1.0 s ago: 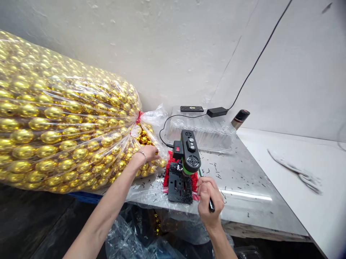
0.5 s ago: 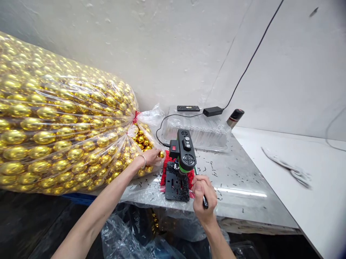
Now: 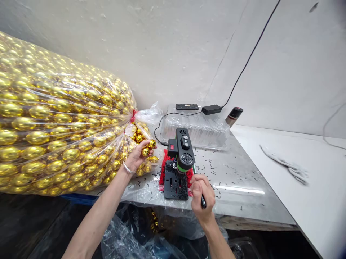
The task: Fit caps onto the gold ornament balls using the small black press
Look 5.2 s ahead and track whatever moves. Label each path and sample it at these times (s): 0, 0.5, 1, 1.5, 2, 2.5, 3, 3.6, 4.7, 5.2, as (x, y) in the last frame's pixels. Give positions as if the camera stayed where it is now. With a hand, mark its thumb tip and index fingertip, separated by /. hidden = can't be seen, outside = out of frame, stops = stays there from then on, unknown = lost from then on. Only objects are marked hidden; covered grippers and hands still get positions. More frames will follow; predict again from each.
black press lever handle: (203, 201) (205, 199) (204, 199) (205, 200) (198, 204) (192, 203) (206, 199) (203, 200) (200, 204) (191, 202)
gold ornament ball: (152, 145) (166, 174) (165, 176) (175, 179) (177, 180) (177, 180) (175, 224) hidden hidden hidden
gold ornament ball: (145, 151) (160, 187) (160, 186) hidden hidden hidden (162, 236) (170, 186) (176, 179) (177, 179)
left hand: (151, 142)/(153, 142) (163, 172)/(167, 172) (166, 173)/(165, 174) (178, 183)/(176, 174) (180, 183)/(178, 175) (179, 182)/(178, 176) (173, 211)/(175, 225) (171, 183)/(172, 180) (180, 184)/(178, 175) (179, 184)/(178, 175)
right hand: (196, 185)/(192, 195) (197, 182)/(192, 191) (197, 183)/(193, 194) (197, 183)/(192, 193) (193, 189)/(188, 195) (190, 192)/(185, 195) (198, 181)/(194, 193) (196, 183)/(193, 194) (194, 188)/(189, 194) (190, 192)/(185, 195)

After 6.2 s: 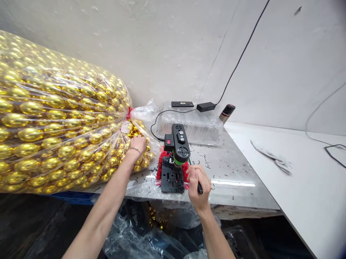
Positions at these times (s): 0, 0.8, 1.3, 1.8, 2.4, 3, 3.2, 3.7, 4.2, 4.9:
black press lever handle: (200, 188) (199, 189) (199, 189) (200, 188) (198, 192) (191, 195) (190, 194) (200, 188) (199, 189) (199, 190)
gold ornament ball: hidden (150, 140) (165, 171) (172, 172) (174, 174) (174, 174) (174, 174) (173, 215) hidden hidden
gold ornament ball: hidden hidden hidden hidden hidden hidden hidden (158, 224) (165, 183) (167, 171)
left hand: (149, 145)/(149, 145) (155, 142)/(154, 140) (169, 172)/(165, 168) (173, 176)/(170, 168) (176, 178)/(175, 170) (176, 178)/(175, 172) (176, 178)/(176, 171) (170, 204)/(171, 215) (168, 183)/(168, 178) (171, 172)/(167, 168)
right hand: (193, 173)/(188, 182) (192, 174)/(189, 184) (193, 174)/(190, 184) (193, 173)/(189, 182) (191, 178)/(186, 184) (188, 184)/(182, 186) (188, 182)/(183, 187) (194, 173)/(188, 182) stops

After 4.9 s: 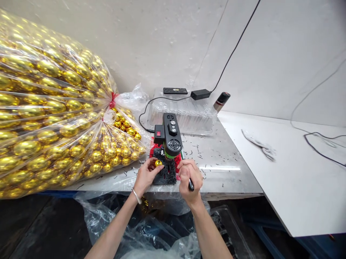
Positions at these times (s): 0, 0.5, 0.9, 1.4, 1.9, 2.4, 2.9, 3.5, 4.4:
black press lever handle: (191, 185) (190, 185) (183, 188) (183, 188) (193, 182) (191, 183) stops
gold ornament ball: (158, 164) (164, 165) (165, 166) (165, 166) (164, 207) hidden hidden hidden hidden
gold ornament ball: hidden hidden hidden hidden hidden hidden hidden (137, 143) (156, 167)
gold ornament ball: hidden hidden hidden hidden hidden hidden hidden (128, 154) (148, 176)
left hand: (162, 165)/(159, 160) (168, 168)/(166, 161) (168, 169)/(166, 162) (168, 169)/(166, 161) (166, 192)/(163, 176) (140, 138)/(136, 130) (140, 142)/(140, 140) (134, 143)/(138, 141) (155, 166)/(158, 163)
right hand: (183, 169)/(179, 179) (183, 170)/(179, 179) (180, 176)/(175, 180) (181, 175)/(175, 181) (186, 166)/(181, 176) (185, 168)/(180, 179) stops

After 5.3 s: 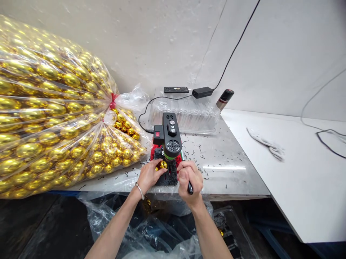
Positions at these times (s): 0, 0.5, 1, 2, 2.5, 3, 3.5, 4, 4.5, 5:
gold ornament ball: (163, 165) (166, 165) (166, 166) (167, 196) hidden hidden hidden hidden hidden hidden
gold ornament ball: hidden hidden hidden (155, 198) (159, 176) (160, 162) (163, 166) stops
left hand: (165, 168)/(163, 160) (168, 169)/(166, 164) (168, 171)/(167, 164) (171, 199)/(167, 197) (155, 172)/(160, 169) (163, 163)/(160, 158) (166, 170)/(164, 161) stops
right hand: (183, 171)/(178, 180) (182, 173)/(177, 180) (180, 178)/(175, 181) (186, 166)/(181, 178) (184, 170)/(179, 179) (183, 171)/(178, 180) (183, 172)/(178, 180) (183, 173)/(177, 179) (181, 178)/(174, 181) (184, 173)/(178, 183)

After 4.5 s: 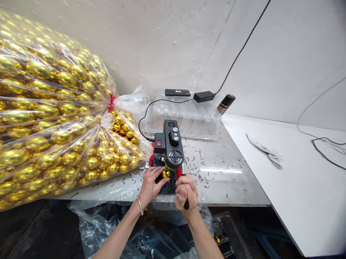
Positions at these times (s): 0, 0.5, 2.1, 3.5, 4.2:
gold ornament ball: hidden hidden (138, 136) (160, 172) (166, 173)
left hand: (168, 177)/(166, 168) (168, 176)/(166, 168) (145, 132)/(143, 132) (165, 176)/(162, 168) (169, 176)/(166, 171)

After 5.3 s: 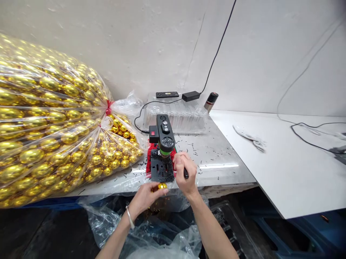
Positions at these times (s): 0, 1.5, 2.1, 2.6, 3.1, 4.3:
black press lever handle: (185, 173) (187, 169) (184, 176) (179, 181) (187, 169) (183, 176)
left hand: (169, 187)/(164, 191) (162, 164)/(159, 159) (165, 167)/(164, 160) (165, 168)/(163, 161) (165, 175)/(162, 166) (143, 137)/(139, 141)
right hand: (180, 160)/(176, 170) (179, 157)/(177, 167) (178, 164)/(174, 172) (176, 171)/(171, 175) (179, 160)/(176, 168) (177, 164)/(174, 173)

